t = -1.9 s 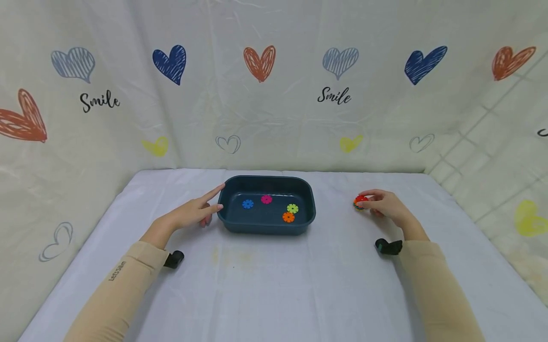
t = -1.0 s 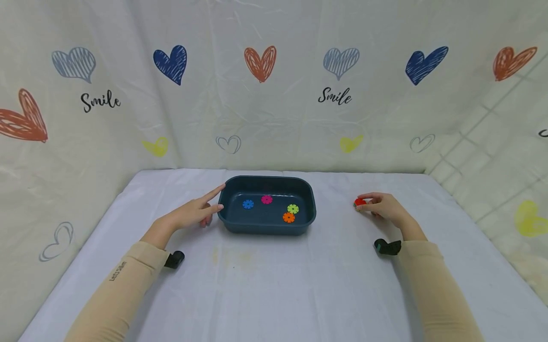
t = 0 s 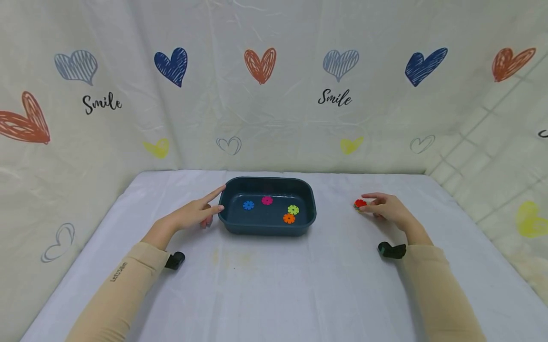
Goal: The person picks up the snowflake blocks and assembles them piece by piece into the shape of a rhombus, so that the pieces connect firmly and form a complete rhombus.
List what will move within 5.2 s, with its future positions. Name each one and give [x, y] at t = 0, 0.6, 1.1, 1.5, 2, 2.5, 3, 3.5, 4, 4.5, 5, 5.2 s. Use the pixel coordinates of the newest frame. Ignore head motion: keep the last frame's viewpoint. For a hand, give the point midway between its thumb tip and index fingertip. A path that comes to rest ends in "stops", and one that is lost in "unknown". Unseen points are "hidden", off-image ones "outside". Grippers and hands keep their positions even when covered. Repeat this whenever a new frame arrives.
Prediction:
right hand: [369, 203] [368, 186] [332, 181] [298, 185] [275, 197] [273, 200] [275, 203] stops

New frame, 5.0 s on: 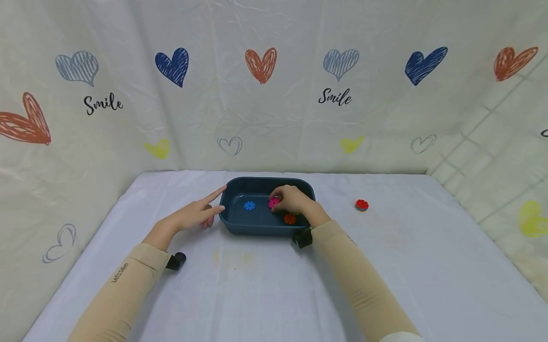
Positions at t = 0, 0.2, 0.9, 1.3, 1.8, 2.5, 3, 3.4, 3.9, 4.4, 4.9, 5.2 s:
pink snowflake block: [274, 203] [275, 201] [283, 195] [303, 189] [331, 187] [362, 192] [365, 199] [364, 200] [362, 201] stops
right hand: [277, 205] [278, 203] [286, 198] [306, 192] [334, 188] [366, 191] [369, 199] stops

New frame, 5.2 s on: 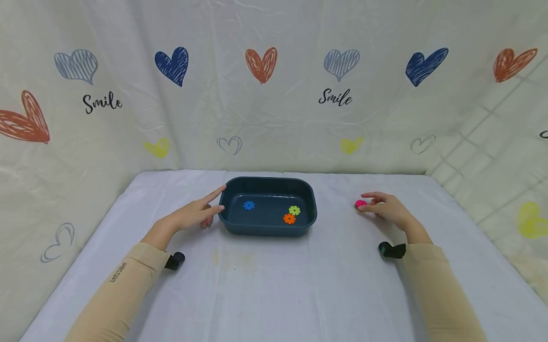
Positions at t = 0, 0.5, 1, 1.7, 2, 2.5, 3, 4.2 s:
right hand: [368, 203] [372, 187] [333, 183] [274, 195] [262, 201] [253, 206] stops

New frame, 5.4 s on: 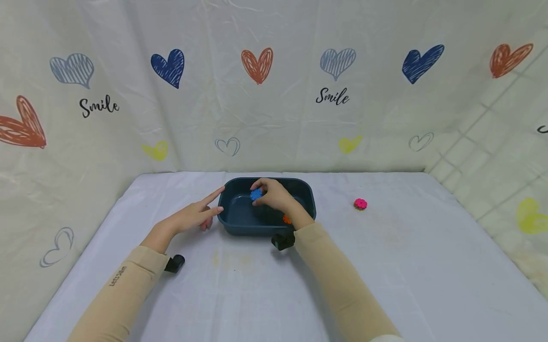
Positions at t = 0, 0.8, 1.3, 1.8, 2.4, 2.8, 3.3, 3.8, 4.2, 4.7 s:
blue snowflake block: [256, 195] [260, 201] [260, 201] [260, 201] [261, 204] [263, 206] [263, 206] [265, 199] [267, 194] [272, 188]
right hand: [259, 198] [273, 196] [271, 199] [266, 201] [268, 205] [270, 206] [270, 206] [269, 199] [271, 194] [276, 188]

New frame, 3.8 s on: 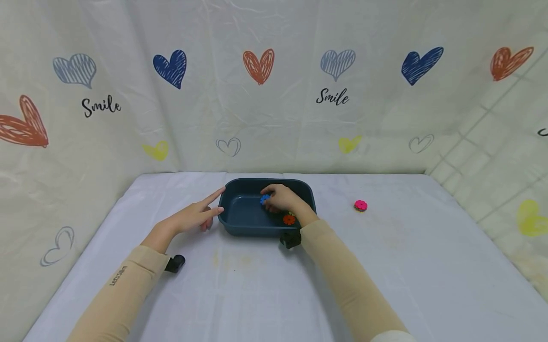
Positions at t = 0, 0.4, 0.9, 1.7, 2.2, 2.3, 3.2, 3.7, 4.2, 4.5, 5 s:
blue snowflake block: [265, 199] [267, 195] [272, 188] [299, 185] [320, 188] [324, 188] [362, 195] [363, 200] stops
right hand: [269, 199] [272, 194] [276, 188] [304, 185] [326, 188] [330, 188] [369, 195] [369, 201] [368, 203] stops

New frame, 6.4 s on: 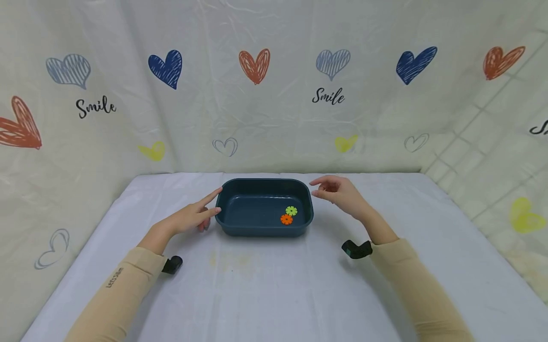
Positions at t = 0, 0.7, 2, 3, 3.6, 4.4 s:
orange snowflake block: [286, 219] [286, 219] [276, 214] [277, 211] [274, 205] [291, 190]
right hand: [319, 190] [290, 213] [284, 215] [280, 214] [277, 208] [294, 193]

